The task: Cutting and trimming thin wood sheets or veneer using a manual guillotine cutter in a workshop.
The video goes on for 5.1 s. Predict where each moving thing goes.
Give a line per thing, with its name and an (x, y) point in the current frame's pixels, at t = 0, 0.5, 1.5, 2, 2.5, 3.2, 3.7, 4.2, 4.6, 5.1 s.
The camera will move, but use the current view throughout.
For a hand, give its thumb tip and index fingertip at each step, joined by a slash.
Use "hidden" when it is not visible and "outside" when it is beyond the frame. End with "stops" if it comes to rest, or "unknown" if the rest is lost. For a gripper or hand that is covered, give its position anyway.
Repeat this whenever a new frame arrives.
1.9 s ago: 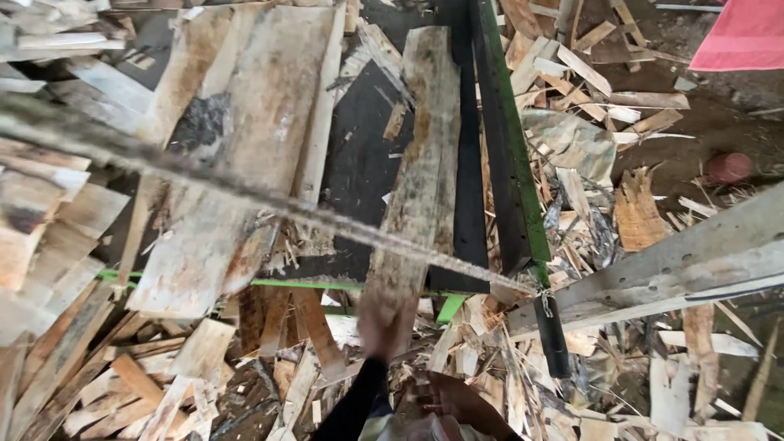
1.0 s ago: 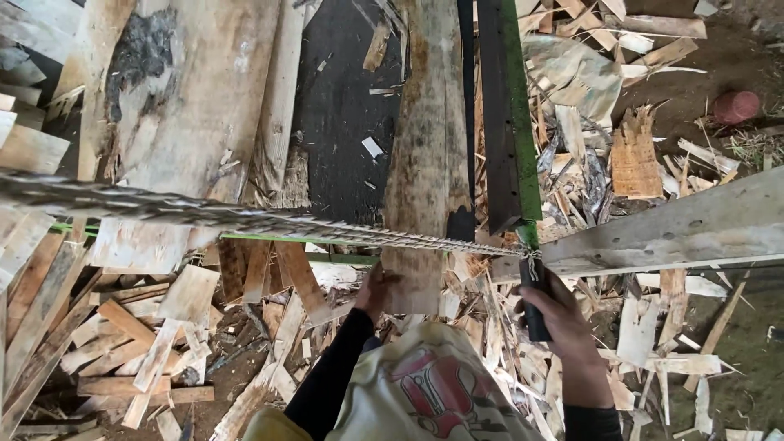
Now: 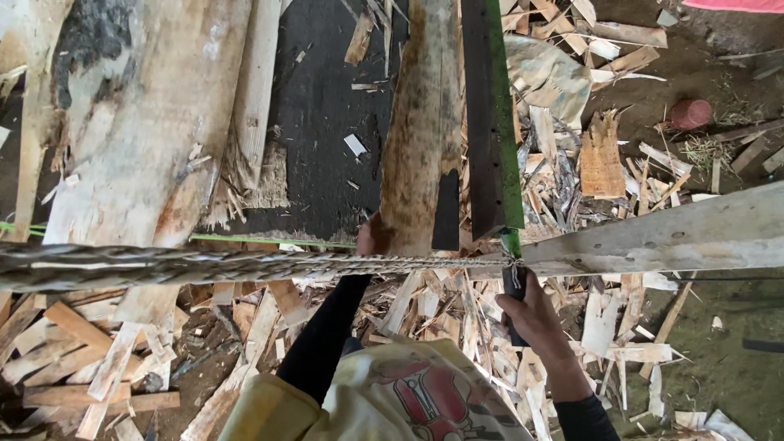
long pale veneer strip with grey stains: (423, 116) (429, 127) (408, 123) (406, 115) (406, 140) (452, 101) (436, 148) (423, 153) (426, 150) (439, 158)
green guillotine blade lever with black handle: (492, 129) (494, 131) (522, 121) (510, 124) stops
left hand: (382, 219)/(394, 202) (392, 224)/(399, 213) (346, 268)/(358, 259) (360, 242)/(360, 223) (326, 314)/(340, 301) (391, 258)/(416, 259) (414, 266)/(423, 260) (387, 221)/(393, 229) (397, 216)/(402, 215) (387, 220)/(402, 223)
right hand: (499, 296)/(509, 280) (501, 300)/(509, 283) (526, 287)/(515, 293) (457, 257)/(439, 254) (417, 205)/(428, 196) (431, 183)/(429, 155) (431, 266)/(445, 238) (456, 307)/(461, 292) (465, 315)/(472, 295) (512, 318)/(516, 309)

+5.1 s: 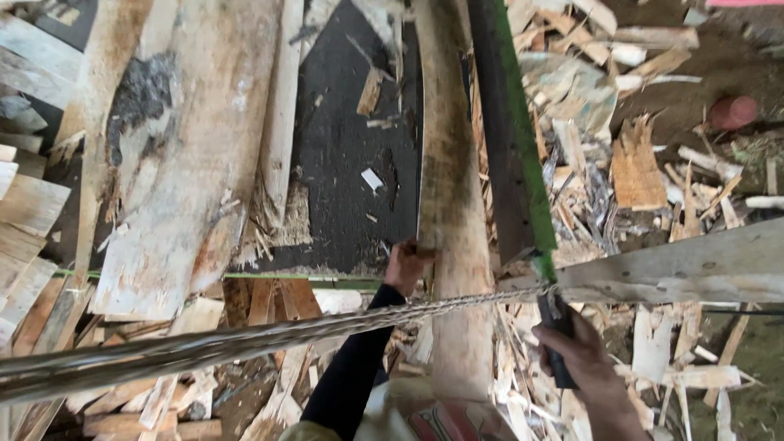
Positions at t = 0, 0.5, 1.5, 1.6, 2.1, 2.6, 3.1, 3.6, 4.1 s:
long pale veneer strip with grey stains: (453, 178) (452, 174) (446, 166) (444, 169) (436, 172) (433, 166) (436, 164) (452, 155) (460, 170)
green guillotine blade lever with black handle: (512, 147) (497, 143) (473, 160) (469, 158) (457, 169) (458, 175) (508, 159) (535, 147) (535, 147)
left hand: (407, 240)/(422, 242) (440, 247)/(436, 246) (430, 209)/(420, 201) (431, 209)/(421, 204) (424, 197)/(421, 197) (423, 193)/(418, 196) (425, 217)/(428, 213) (439, 201)/(439, 199) (461, 200)/(465, 199)
right hand: (535, 329)/(540, 321) (522, 327)/(530, 320) (490, 323)/(505, 305) (496, 320)/(510, 307) (487, 322)/(501, 309) (472, 325)/(486, 312) (522, 323)/(532, 320) (497, 362)/(492, 324) (485, 359)/(498, 339)

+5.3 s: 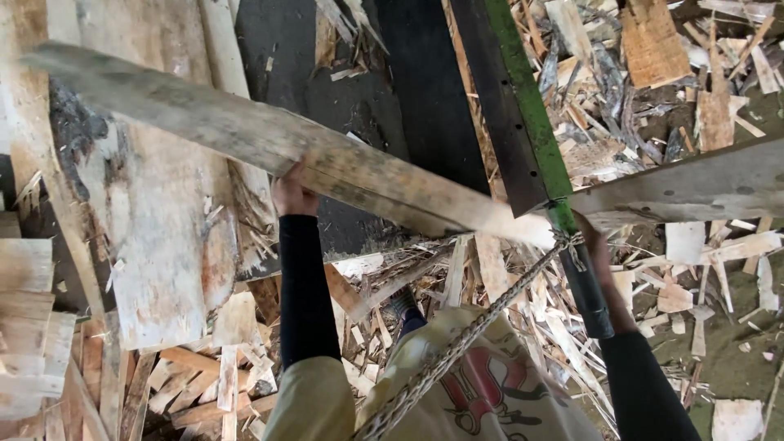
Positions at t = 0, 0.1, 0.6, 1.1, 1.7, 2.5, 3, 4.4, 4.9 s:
long pale veneer strip with grey stains: (288, 145) (251, 146) (298, 193) (278, 208) (255, 220) (313, 229) (296, 246) outside outside
green guillotine blade lever with black handle: (512, 110) (512, 110) (479, 122) (476, 137) (469, 132) (388, 156) (372, 194) outside outside
wide veneer sheet with ragged end: (165, 184) (165, 184) (165, 184) (165, 184) (165, 184) (165, 184) (165, 184) (165, 184) (97, 146)
left hand: (299, 158)/(294, 150) (292, 168)/(287, 163) (330, 196)/(330, 187) (316, 191)/(322, 195) (321, 195)/(326, 202) (356, 247)/(356, 248) (370, 260)/(363, 249) outside (185, 311)/(188, 310)
right hand: (561, 234)/(563, 210) (573, 233)/(566, 221) (537, 275)/(554, 241) (541, 280)/(554, 253) (508, 277)/(522, 272) (516, 258)/(526, 255) (522, 256)/(532, 253) unknown

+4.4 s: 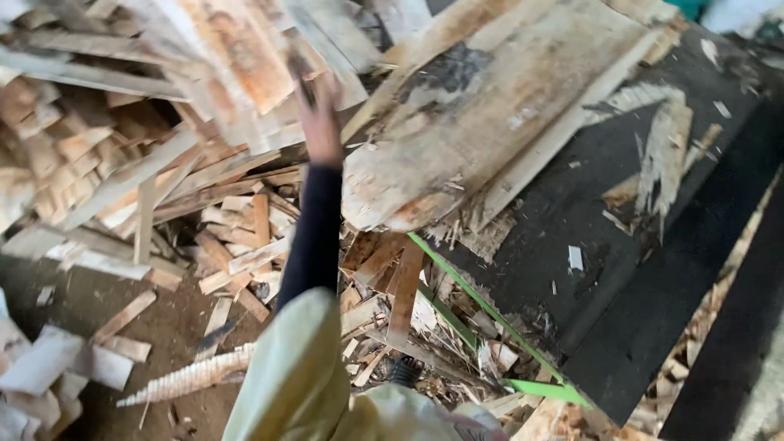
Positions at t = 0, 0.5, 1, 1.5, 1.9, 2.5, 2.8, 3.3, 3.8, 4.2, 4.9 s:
green guillotine blade lever with black handle: (741, 331) (741, 331) (759, 318) (758, 321) (758, 301) (730, 169) stops
wide veneer sheet with ragged end: (502, 116) (489, 122) (488, 129) (509, 171) (506, 176) (535, 170) (516, 169) (528, 155) (532, 118) stops
short brown veneer strip: (441, 37) (441, 37) (441, 37) (441, 37) (441, 37) (441, 37) (441, 37) (441, 37) outside outside outside
left hand: (335, 94)/(319, 85) (362, 223)/(358, 223) (391, 235)/(391, 235) (402, 291)/(400, 287) (395, 282)/(397, 284) (423, 305)/(421, 308) (407, 256)/(406, 253) (430, 169)/(426, 165) (431, 115)/(413, 100) (421, 97)/(413, 98) (495, 123)/(496, 119)

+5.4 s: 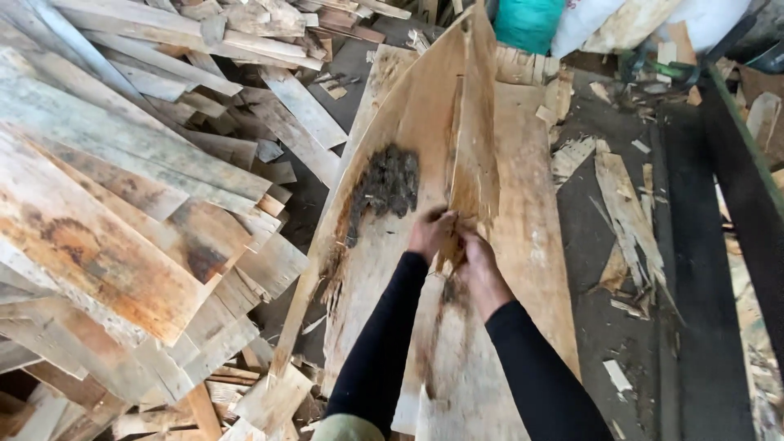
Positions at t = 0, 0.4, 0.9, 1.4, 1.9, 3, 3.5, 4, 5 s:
short brown veneer strip: (475, 123) (443, 96) (420, 103) (514, 132) (498, 129) (509, 129) (435, 193) (425, 274) (464, 397)
dark bark piece: (387, 184) (387, 184) (387, 184) (387, 184) (391, 178) (407, 168) (392, 175) (330, 248) hidden
left hand: (450, 212)/(449, 206) (428, 272)/(408, 249) (438, 263)/(414, 245) (442, 266)/(413, 244) (385, 223)/(361, 222) (376, 206)/(362, 200) (374, 203)/(364, 196) (296, 277)/(299, 273) outside/(483, 422)
right hand: (467, 219)/(454, 214) (443, 190)/(444, 193) (427, 158)/(426, 161) (536, 250)/(549, 239) (511, 259)/(517, 257) (522, 274)/(521, 287) (462, 373)/(462, 373) outside outside

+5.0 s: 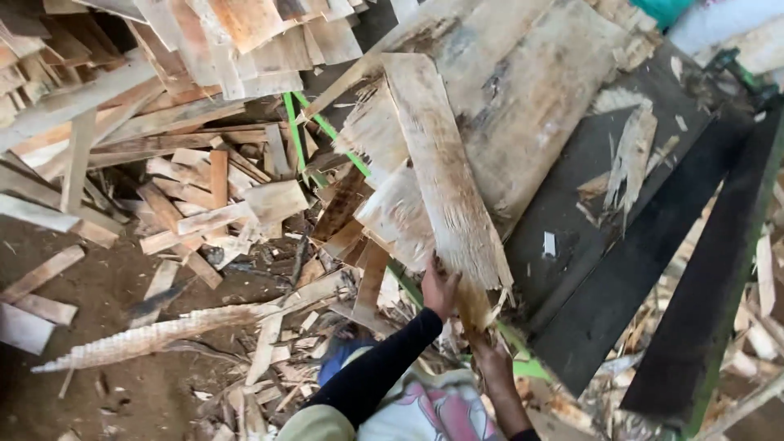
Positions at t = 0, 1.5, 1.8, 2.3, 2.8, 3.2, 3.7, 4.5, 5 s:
green guillotine blade lever with black handle: (710, 282) (710, 282) (669, 315) (663, 311) (631, 314) (657, 317) (711, 340) (711, 340) (700, 344)
short brown veneer strip: (443, 178) (619, 273) (631, 275) (628, 259) (617, 267) (602, 253) (652, 269) (529, 199) (526, 222)
left hand: (460, 273)/(435, 249) (534, 323)/(540, 301) (539, 329)/(550, 303) (550, 302)/(558, 280) (552, 300)/(554, 283) (526, 287)/(532, 276) (588, 316)/(579, 319) (548, 258)/(544, 249) (564, 269)/(554, 267)
right hand: (474, 336)/(468, 330) outside outside outside (548, 440)/(564, 439) outside (540, 393)/(564, 380) outside/(625, 439) outside

